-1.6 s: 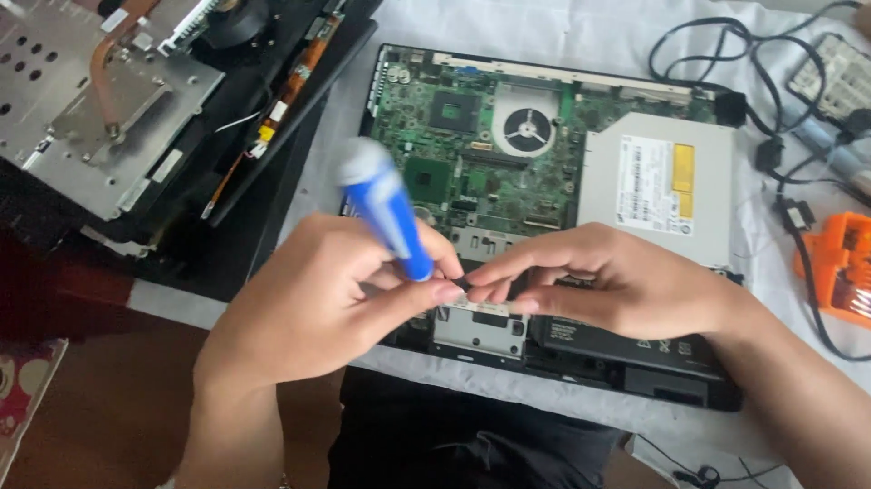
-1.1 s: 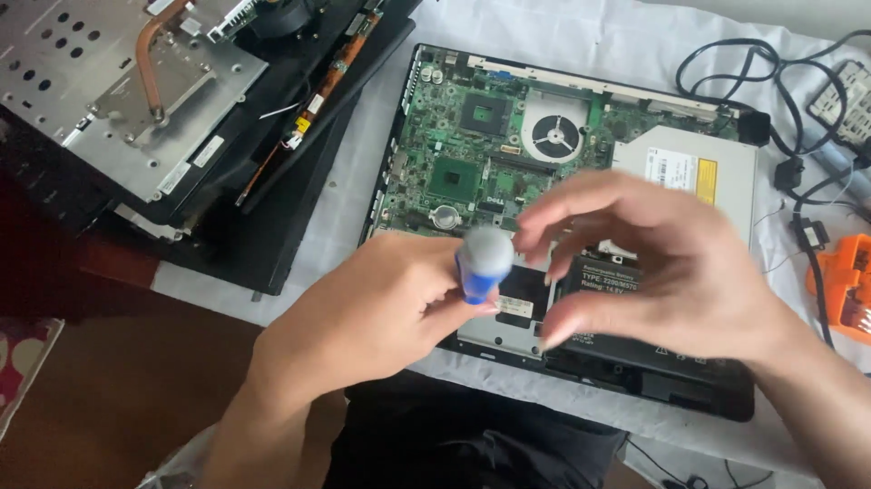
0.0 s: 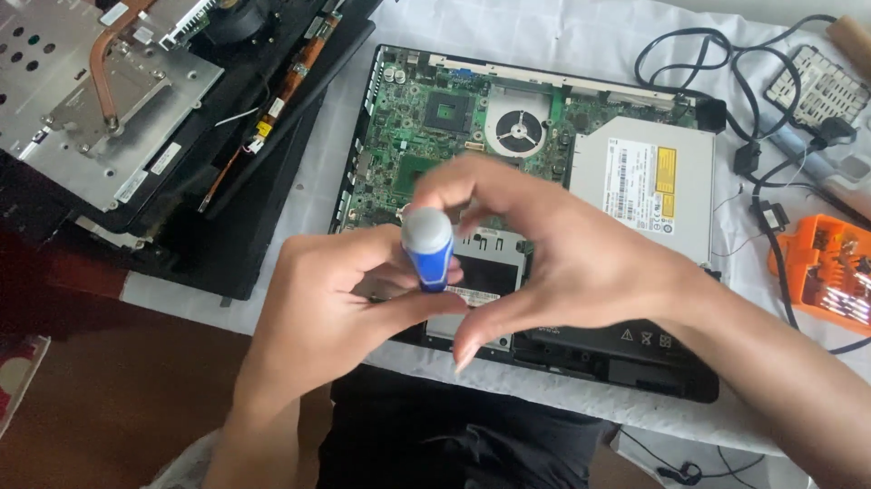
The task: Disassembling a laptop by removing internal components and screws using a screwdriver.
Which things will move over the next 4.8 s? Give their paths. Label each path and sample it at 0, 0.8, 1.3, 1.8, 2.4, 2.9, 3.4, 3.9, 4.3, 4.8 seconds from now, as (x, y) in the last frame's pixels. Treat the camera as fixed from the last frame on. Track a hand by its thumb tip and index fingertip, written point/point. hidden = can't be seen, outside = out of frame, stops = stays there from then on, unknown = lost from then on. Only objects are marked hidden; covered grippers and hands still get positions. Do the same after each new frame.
blue and gray screwdriver: (431, 262) (419, 275) (435, 268) (442, 259) (414, 274) (434, 267) (434, 276) (445, 266) (614, 130) (650, 137)
metal hard drive caddy: (476, 287) (476, 287) (476, 287) (476, 287) (476, 287) (476, 287) (476, 287) (476, 287) (476, 287) (504, 291)
left hand: (460, 308)/(450, 269) (455, 352)/(449, 229) (454, 334)/(448, 248) (464, 316)/(468, 268) (459, 308)/(464, 279) (461, 303)/(474, 257) (468, 322)/(476, 250) (475, 313)/(472, 253) (490, 356)/(502, 229) (493, 363)/(520, 261)
right hand: (460, 359)/(414, 224) (432, 307)/(419, 308) (436, 305)/(430, 306) (448, 301)/(429, 304) (439, 326)/(461, 316) (434, 297)/(437, 296) (451, 296)/(457, 314) (442, 299)/(432, 300) (565, 199)/(572, 158) (598, 160)/(608, 147)

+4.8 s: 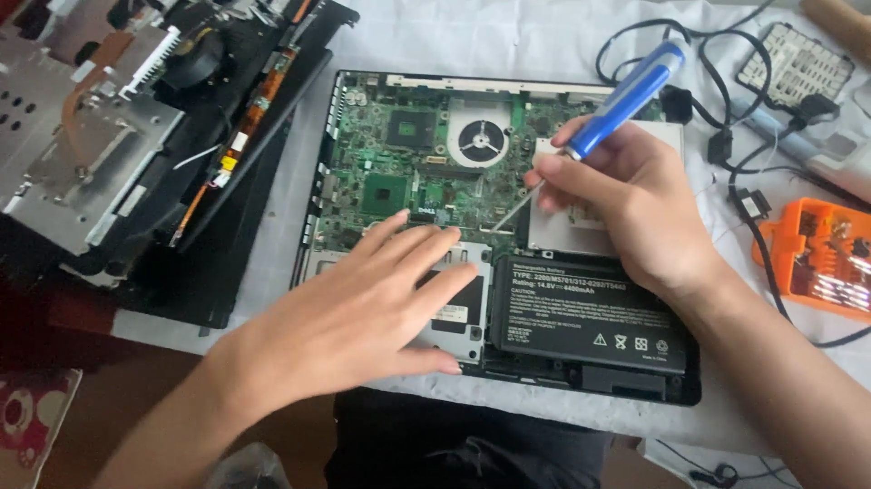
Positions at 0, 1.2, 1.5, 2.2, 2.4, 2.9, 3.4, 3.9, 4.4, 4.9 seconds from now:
blue and gray screwdriver: (592, 133) (595, 136) (683, 78) (732, 49) (711, 73) (714, 85) (731, 77) (726, 84) (719, 78) (721, 74)
metal hard drive caddy: (446, 302) (449, 307) (480, 286) (615, 194) (615, 189) (607, 179) (606, 178) (601, 171) (596, 166) (590, 136)
left hand: (457, 373)/(477, 269) (457, 362)/(479, 266) (482, 347)/(505, 248) (592, 265)/(642, 145) (591, 262)/(648, 138) (598, 260)/(634, 134) (592, 274)/(626, 108) (593, 254)/(625, 96) (578, 256)/(620, 95) (578, 219)/(595, 71)
right hand: (543, 160)/(554, 147) (545, 163)/(554, 148) (627, 115)/(637, 118) (710, 40)/(684, 90) (657, 71)/(665, 118) (636, 111)/(682, 126) (638, 135)/(701, 124) (639, 127)/(698, 124) (641, 122)/(698, 115) (671, 79)/(637, 135)

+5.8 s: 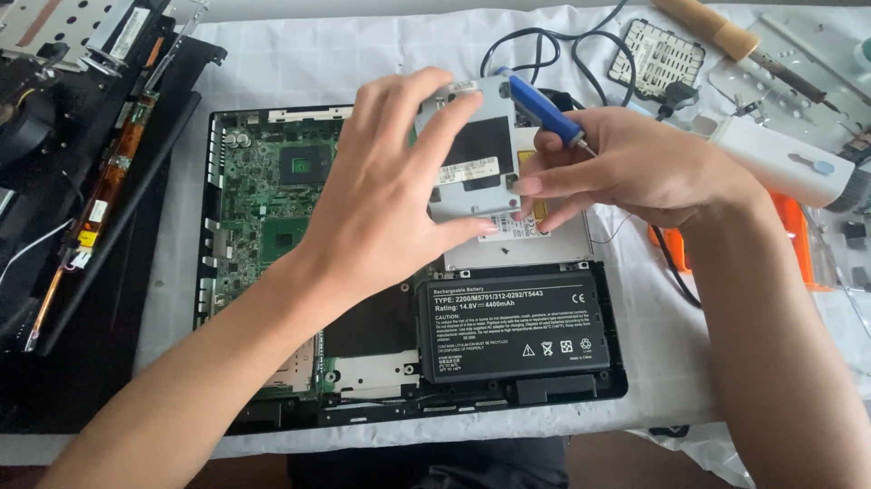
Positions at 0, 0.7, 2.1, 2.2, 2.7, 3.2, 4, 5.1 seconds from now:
blue and gray screwdriver: (555, 121) (563, 109) (601, 73) (599, 72) (578, 85) (597, 70) (599, 77) (638, 59)
metal hard drive caddy: (470, 149) (472, 150) (516, 174) (514, 176) (503, 183) (510, 163) (504, 151) (530, 83)
left hand: (492, 229)/(474, 100) (484, 232)/(476, 86) (453, 148)/(463, 115) (454, 147)/(465, 119) (456, 151)/(450, 119) (459, 172)/(466, 160) (464, 186)/(477, 151) (446, 213)/(451, 200)
right hand: (522, 186)/(560, 170) (525, 186)/(569, 156) (543, 131)/(598, 101) (542, 134)/(598, 102) (529, 140)/(576, 114) (544, 121)/(594, 98) (538, 127)/(590, 108) (583, 73)/(622, 76)

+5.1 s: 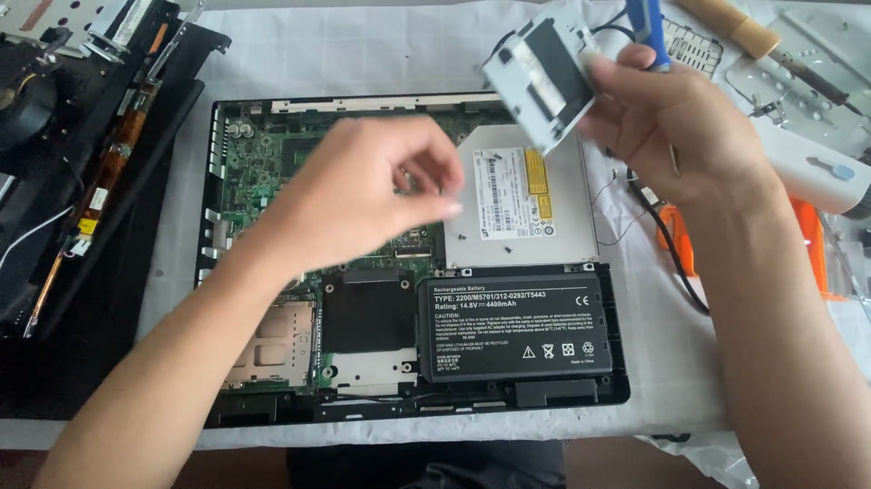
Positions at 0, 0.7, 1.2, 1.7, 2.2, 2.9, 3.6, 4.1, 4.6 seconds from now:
blue and gray screwdriver: (656, 52) (669, 49) (670, 59) (662, 61) (657, 64) (633, 76) (652, 121) (641, 126) (609, 137)
metal hard drive caddy: (543, 75) (565, 94) (564, 94) (557, 101) (552, 106) (531, 132) (549, 145) (524, 148) (498, 170)
left hand: (452, 207)/(458, 194) (495, 170)/(513, 161) (462, 214)/(501, 223) (492, 262)/(519, 245) (482, 237)/(480, 265) (487, 240)/(500, 244) (486, 230)/(497, 237) (540, 232)/(564, 226) (752, 194)/(758, 209)
right hand: (597, 66)/(639, 69) (610, 51)/(652, 70) (610, 51)/(652, 71) (600, 61)/(643, 75) (595, 65)/(635, 80) (572, 80)/(611, 97) (601, 112)/(621, 132) (584, 125)/(616, 143) (553, 155)/(588, 159)

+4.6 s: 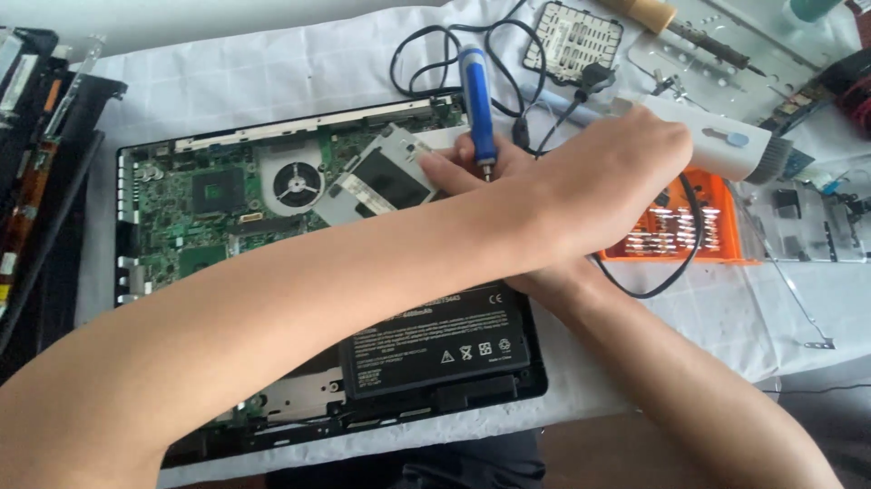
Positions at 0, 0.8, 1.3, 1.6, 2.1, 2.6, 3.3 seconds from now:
blue and gray screwdriver: (482, 136) (461, 138) (448, 140) (470, 124) (454, 127) (418, 157) (439, 176)
metal hard drive caddy: (381, 181) (353, 147) (299, 212) outside outside outside hidden
left hand: (639, 171)/(639, 186) (557, 106)/(591, 99) (336, 276)/(247, 153) outside outside (251, 277)/(272, 248) (330, 341)/(333, 250)
right hand: (430, 160)/(469, 159) (436, 166)/(453, 153) (431, 176)/(448, 177) (480, 109)/(477, 175) (466, 116)/(448, 160) (412, 176)/(393, 174) (410, 219)/(398, 189)

